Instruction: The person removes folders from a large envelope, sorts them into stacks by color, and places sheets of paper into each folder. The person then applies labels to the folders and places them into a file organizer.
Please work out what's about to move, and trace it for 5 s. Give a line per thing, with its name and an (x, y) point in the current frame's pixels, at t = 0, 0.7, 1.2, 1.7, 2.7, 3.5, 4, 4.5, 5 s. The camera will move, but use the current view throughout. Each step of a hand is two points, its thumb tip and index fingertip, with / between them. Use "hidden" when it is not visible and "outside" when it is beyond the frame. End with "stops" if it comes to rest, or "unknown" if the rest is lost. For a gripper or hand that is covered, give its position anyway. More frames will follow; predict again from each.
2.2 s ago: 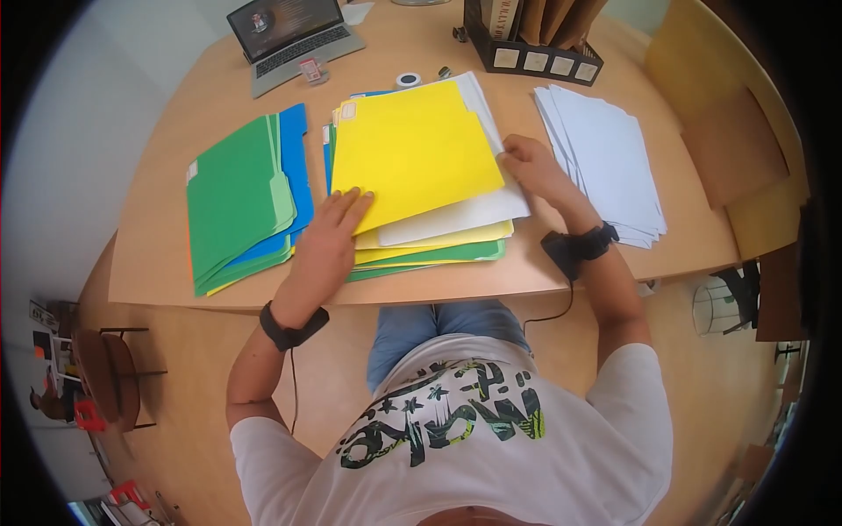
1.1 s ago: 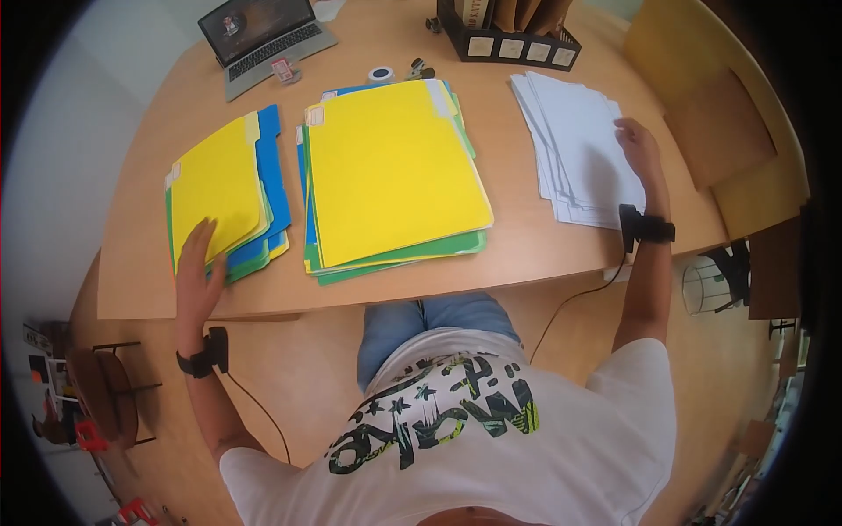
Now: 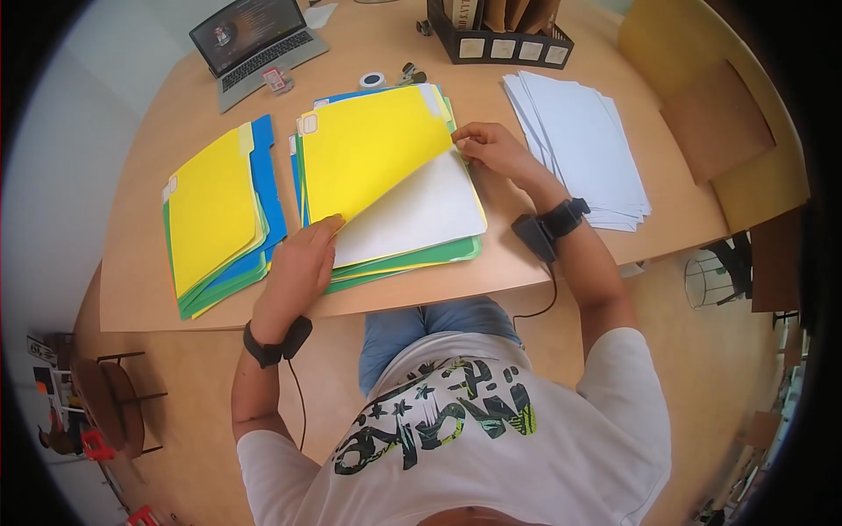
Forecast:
yellow folder: (382, 160) (350, 152) (289, 182) (202, 208) (207, 210) (207, 210) (207, 210) (207, 210) hidden
green folder: hidden hidden (398, 208) (398, 208) (383, 173) (383, 166) (383, 171) (356, 168) (209, 208)
white paper sheet: (421, 210) (408, 179) (462, 132) (576, 137) (575, 137) (575, 137) (575, 137) (575, 137) hidden
white paper sheet: hidden hidden hidden hidden hidden (430, 204) (435, 128) (457, 131) (575, 137)
left hand: (335, 240)/(338, 223) (312, 239)/(312, 223) (198, 241)/(202, 209) (168, 282)/(170, 264) (363, 260)/(350, 217) (341, 255)/(346, 235) (355, 265)/(340, 223) (297, 251)/(298, 223) (160, 267)/(157, 252)
right hand: (458, 143)/(452, 144) (452, 159)/(458, 137) (529, 114)/(529, 112) (624, 144)/(626, 143) (451, 145)/(442, 150) (441, 144)/(437, 156) (447, 140)/(442, 148) (513, 112)/(510, 120) (629, 143)/(628, 142)

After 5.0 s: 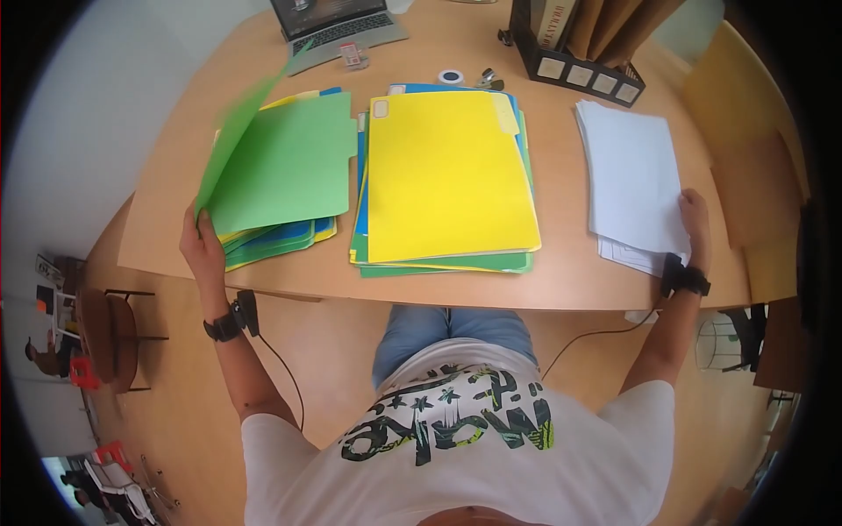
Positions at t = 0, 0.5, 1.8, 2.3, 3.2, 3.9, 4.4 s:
yellow folder: (447, 175) (447, 175) (445, 152) (389, 168) (251, 170) stops
blue folder: hidden hidden hidden (487, 200) (487, 200) (455, 163) (459, 161)
white paper sheet: hidden hidden (470, 217) (558, 144) (637, 186) stops
left hand: (203, 212)/(203, 197) (240, 237)/(245, 206) (396, 237)/(406, 211) (279, 207)/(292, 178) (233, 238)/(236, 211) (423, 243)/(419, 196) (422, 232)/(423, 195)
right hand: (681, 194)/(680, 194) (685, 187)/(686, 177) (505, 192)/(519, 193) (622, 158)/(625, 165) (679, 199)/(686, 194) (532, 157)/(521, 150) (535, 157)/(522, 150)

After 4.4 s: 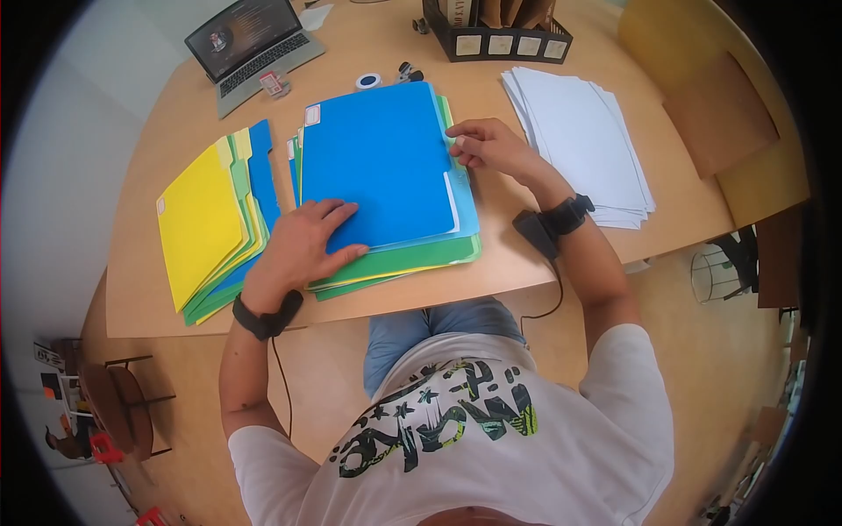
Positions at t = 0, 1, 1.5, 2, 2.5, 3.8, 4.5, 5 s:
blue folder: (378, 166) (372, 163) (371, 167) (329, 143) (198, 223) (162, 255) stops
green folder: (414, 256) (414, 256) (414, 256) (414, 256) (414, 256) (377, 179) (348, 158) (376, 160)
white paper sheet: (451, 204) (438, 187) (425, 222) (387, 190) (548, 120) (575, 141) stops
white paper sheet: hidden hidden hidden hidden hidden (418, 254) (394, 204) (468, 200)
left hand: (357, 244)/(352, 208) (358, 252)/(359, 234) (337, 251)/(346, 210) (284, 242)/(291, 205) (159, 295)/(150, 260) (360, 263)/(350, 223) (319, 246)/(317, 226) (302, 263)/(320, 221)
right hand: (458, 139)/(447, 136) (441, 136)/(421, 149) (438, 126)/(420, 146) (431, 160)/(425, 144) (611, 135)/(605, 115) (451, 145)/(440, 136) (433, 153)/(435, 143) (448, 150)/(454, 147)

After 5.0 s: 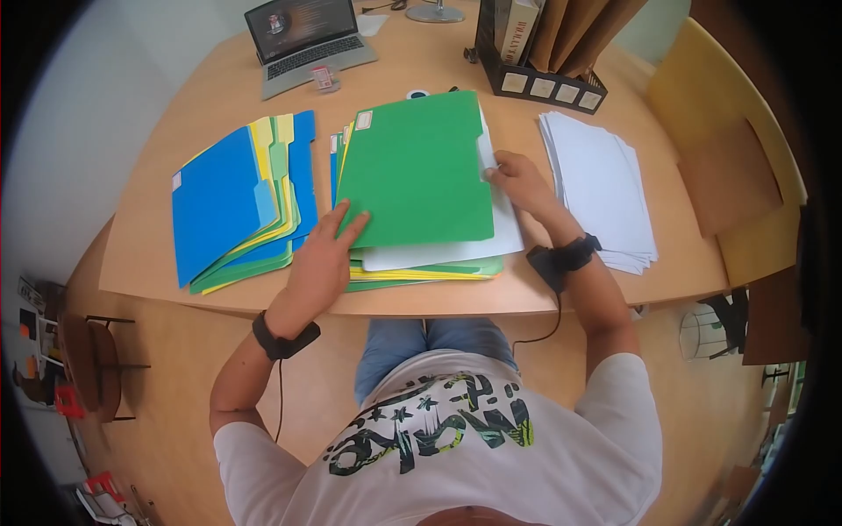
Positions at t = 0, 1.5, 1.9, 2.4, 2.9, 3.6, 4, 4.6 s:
green folder: (418, 171) (226, 198) stops
green folder: hidden (420, 194) (433, 180) (415, 169) (420, 171) (417, 174) (416, 170) (387, 170)
white paper sheet: (497, 224) (606, 189) stops
white paper sheet: hidden hidden (456, 254) (453, 212) (462, 215) (457, 217) (462, 222) (493, 167)
left hand: (333, 252)/(361, 215) (384, 268)/(384, 215) (401, 254)/(401, 224) (359, 223)/(362, 217) (377, 238)/(373, 242) (379, 239)/(383, 228) (388, 248)/(395, 232) (289, 226)/(323, 185)
right hand: (487, 174)/(492, 173) (595, 178)/(589, 159) (498, 195)/(494, 199) (487, 183)/(493, 191) (472, 172)/(475, 173) (468, 170)/(468, 171) (463, 173)/(466, 148) (532, 168)/(523, 133)

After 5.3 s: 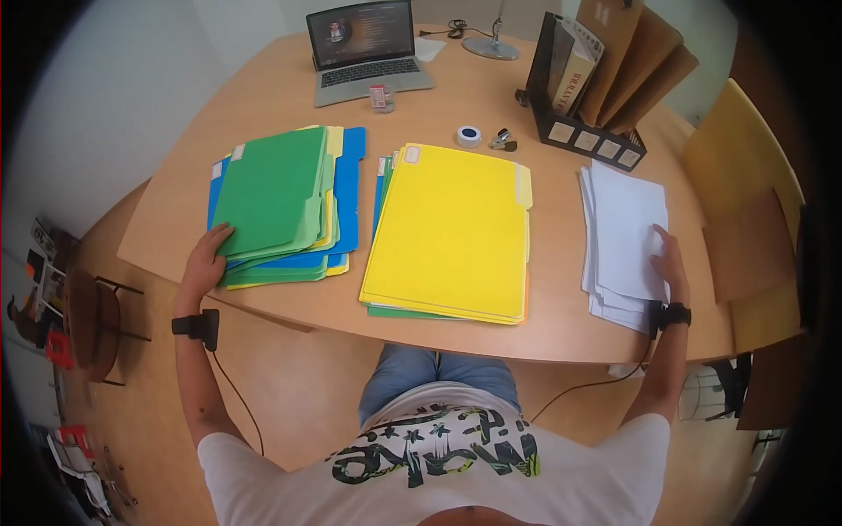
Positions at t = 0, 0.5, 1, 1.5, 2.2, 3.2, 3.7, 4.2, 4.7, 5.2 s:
yellow folder: (450, 230) (450, 230) (450, 230) (453, 221) (460, 227) (391, 207) (267, 196) (266, 202) stops
white paper sheet: hidden hidden (515, 186) (515, 186) (505, 258) (536, 221) (632, 238) stops
left hand: (217, 259)/(229, 228) (420, 303)/(427, 249) (424, 315)/(436, 258) (422, 292)/(425, 268) (418, 288)/(412, 285) (286, 239)/(316, 209) (203, 256)/(220, 232) (318, 281)/(324, 233) (426, 323)/(433, 260) (415, 297)/(422, 276)
right hand: (655, 260)/(655, 228) (553, 229)/(546, 213) (531, 230)/(525, 216) (531, 223)/(525, 217) (516, 216)/(508, 211) (582, 228)/(573, 209) (665, 264)/(657, 241) (670, 238)/(668, 211) (531, 231)/(522, 217) (532, 223)/(524, 215)

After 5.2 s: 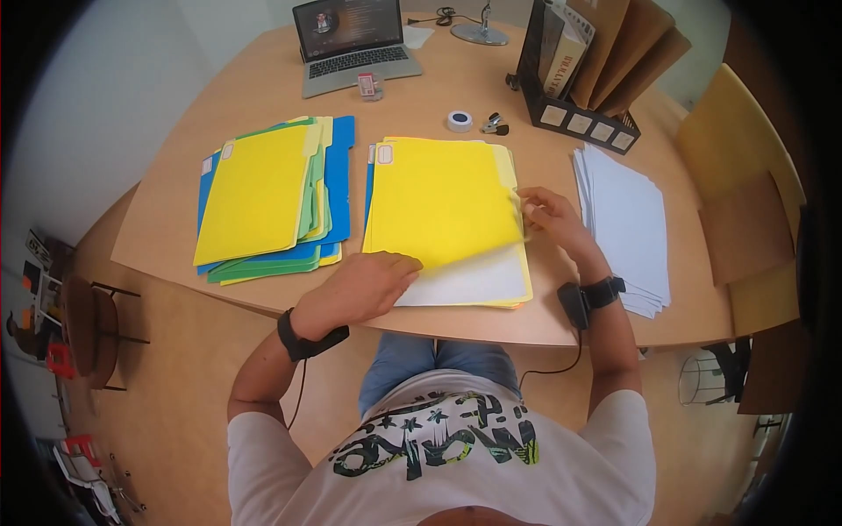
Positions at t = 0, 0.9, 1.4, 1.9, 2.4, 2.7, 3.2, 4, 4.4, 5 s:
yellow folder: (445, 210) (430, 196) (449, 215) (437, 196) (276, 181) (253, 183) stops
yellow folder: hidden hidden hidden hidden (441, 219) (441, 219) (441, 219) (448, 222) (435, 207) (427, 209)
white paper sheet: (474, 280) (461, 250) (474, 288) (490, 256) (611, 211) (622, 213) (623, 222) stops
white paper sheet: hidden hidden hidden hidden (507, 214) (507, 214) (507, 214) (502, 217) (459, 213) (407, 202)
left hand: (410, 283)/(417, 262) (378, 277)/(379, 268) (403, 293)/(410, 272) (355, 268)/(385, 237) (209, 237)/(222, 211) (204, 253)/(214, 228) (405, 303)/(403, 255) (415, 301)/(412, 262) (388, 272)/(389, 258) (363, 274)/(366, 263)
right hand: (526, 205)/(519, 198) (491, 203)/(491, 206) (487, 208)/(487, 186) (520, 216)/(509, 194) (650, 237)/(639, 214) (655, 239)/(642, 215) (645, 225)/(634, 198) (516, 209)/(511, 217) (517, 210)/(511, 198) (514, 199)/(505, 193)

